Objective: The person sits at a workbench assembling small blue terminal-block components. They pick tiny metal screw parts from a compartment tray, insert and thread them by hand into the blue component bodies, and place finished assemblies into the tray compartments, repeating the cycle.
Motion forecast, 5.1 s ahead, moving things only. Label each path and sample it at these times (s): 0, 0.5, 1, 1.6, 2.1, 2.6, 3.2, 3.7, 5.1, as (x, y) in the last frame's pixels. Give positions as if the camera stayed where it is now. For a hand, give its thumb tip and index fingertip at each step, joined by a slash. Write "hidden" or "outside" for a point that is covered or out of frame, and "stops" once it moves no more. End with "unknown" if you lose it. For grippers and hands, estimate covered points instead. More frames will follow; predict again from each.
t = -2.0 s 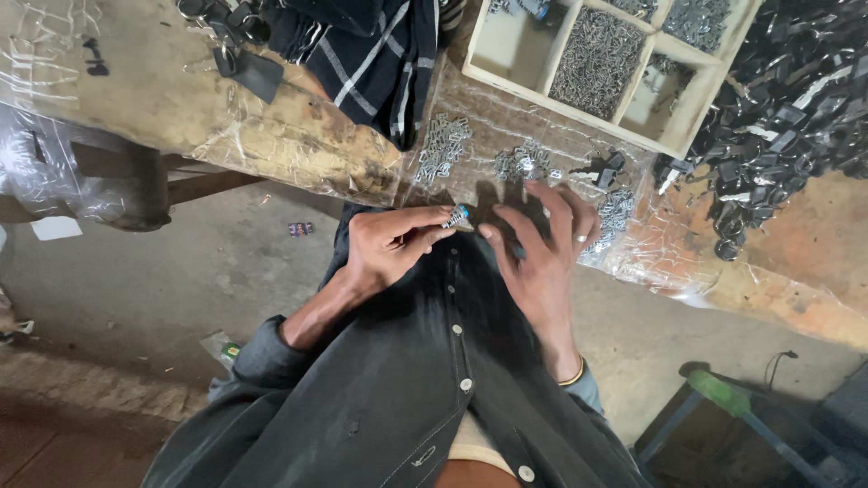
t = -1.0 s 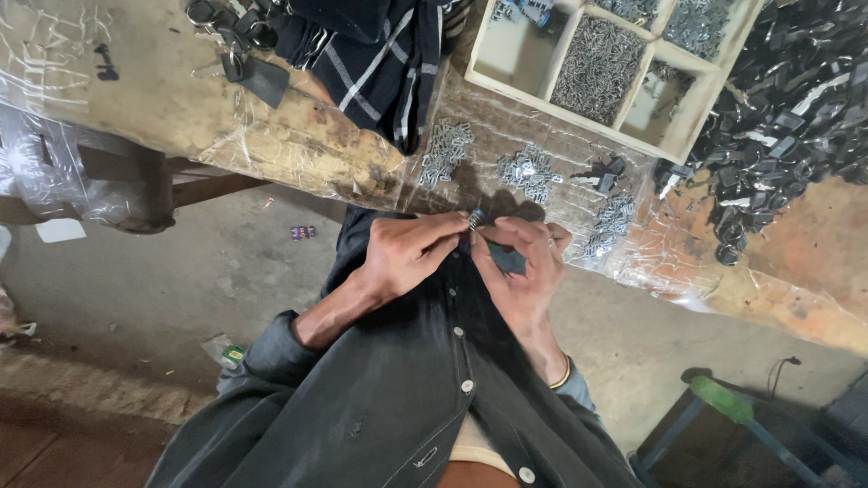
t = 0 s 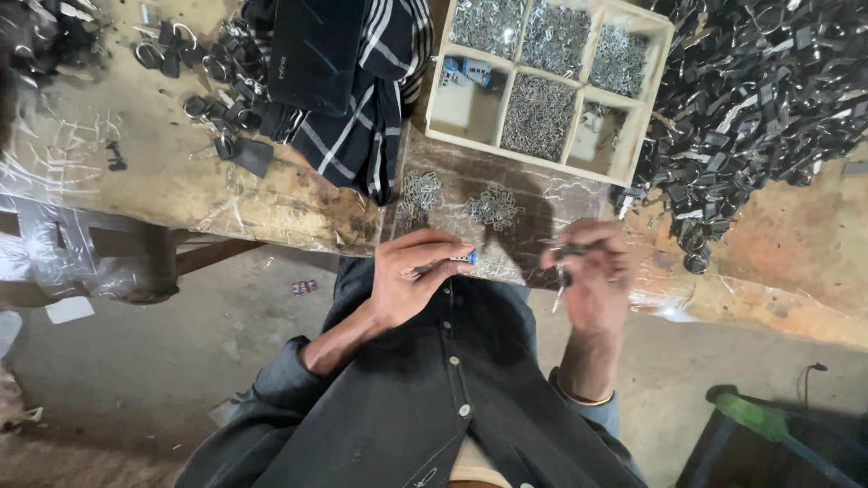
blue-tipped metal lock cylinder: (464, 258) (463, 257) (504, 293) hidden hidden hidden hidden hidden hidden
blue-tipped metal lock cylinder: (475, 72) (475, 72) (475, 72) (475, 72) (475, 72) (475, 72) hidden hidden (529, 108)
black-headed keys on a ring: (566, 264) (510, 264) hidden hidden hidden hidden hidden hidden hidden
black-headed keys on a ring: (696, 256) (696, 256) (696, 256) (696, 235) (704, 254) stops
left hand: (463, 263)/(467, 246) (457, 261)/(462, 247) (472, 298)/(470, 270) (466, 284)/(469, 259) (448, 113)/(455, 91) (435, 92)/(446, 77) (486, 101)/(477, 80) (491, 104)/(490, 100) (521, 124)/(525, 97)
right hand: (562, 259)/(576, 242) (503, 271)/(508, 251) (548, 285)/(535, 269) (670, 232)/(713, 204) (687, 235)/(712, 225) (601, 216)/(617, 216) (565, 173)/(570, 156) (536, 129)/(541, 116) (548, 122)/(547, 106)

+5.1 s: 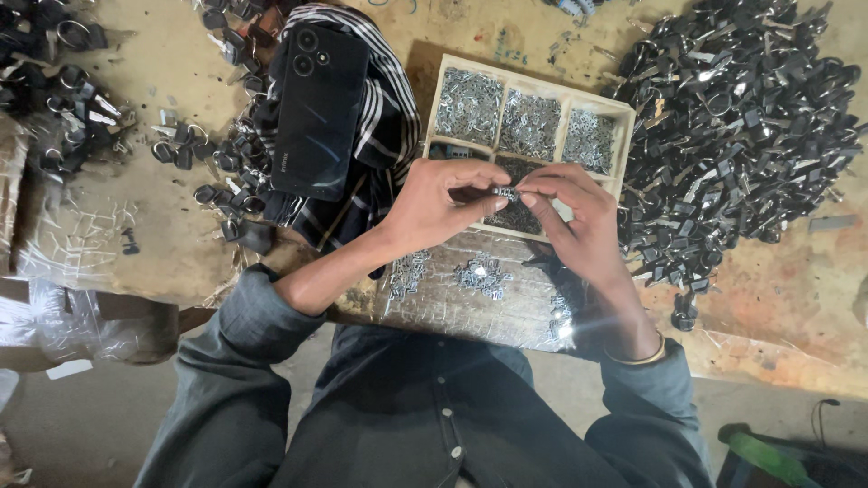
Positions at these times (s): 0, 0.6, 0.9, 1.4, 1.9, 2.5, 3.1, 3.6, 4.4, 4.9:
left hand: (501, 203)/(503, 178) (500, 207)/(502, 188) (501, 210)/(500, 191) (498, 210)/(500, 191) (503, 212)/(501, 197) (502, 205)/(506, 187) (503, 208)/(510, 190) (504, 215)/(503, 198) stops
right hand: (526, 199)/(525, 186) (528, 195)/(528, 183) (530, 197)/(530, 183) (524, 213)/(518, 203) (517, 210)/(507, 201) (527, 203)/(527, 187) (528, 195)/(523, 193) (521, 198)/(517, 195) stops

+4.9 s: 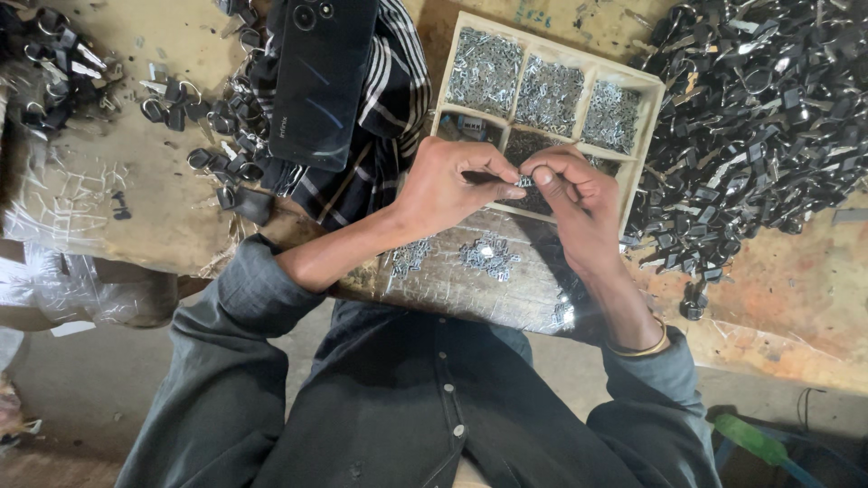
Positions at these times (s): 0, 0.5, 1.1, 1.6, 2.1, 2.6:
right hand: (538, 174)/(526, 170) (533, 175)/(523, 169) (539, 184)/(547, 173) (546, 173)/(550, 166) (544, 178)/(544, 165) (576, 217)/(581, 208)

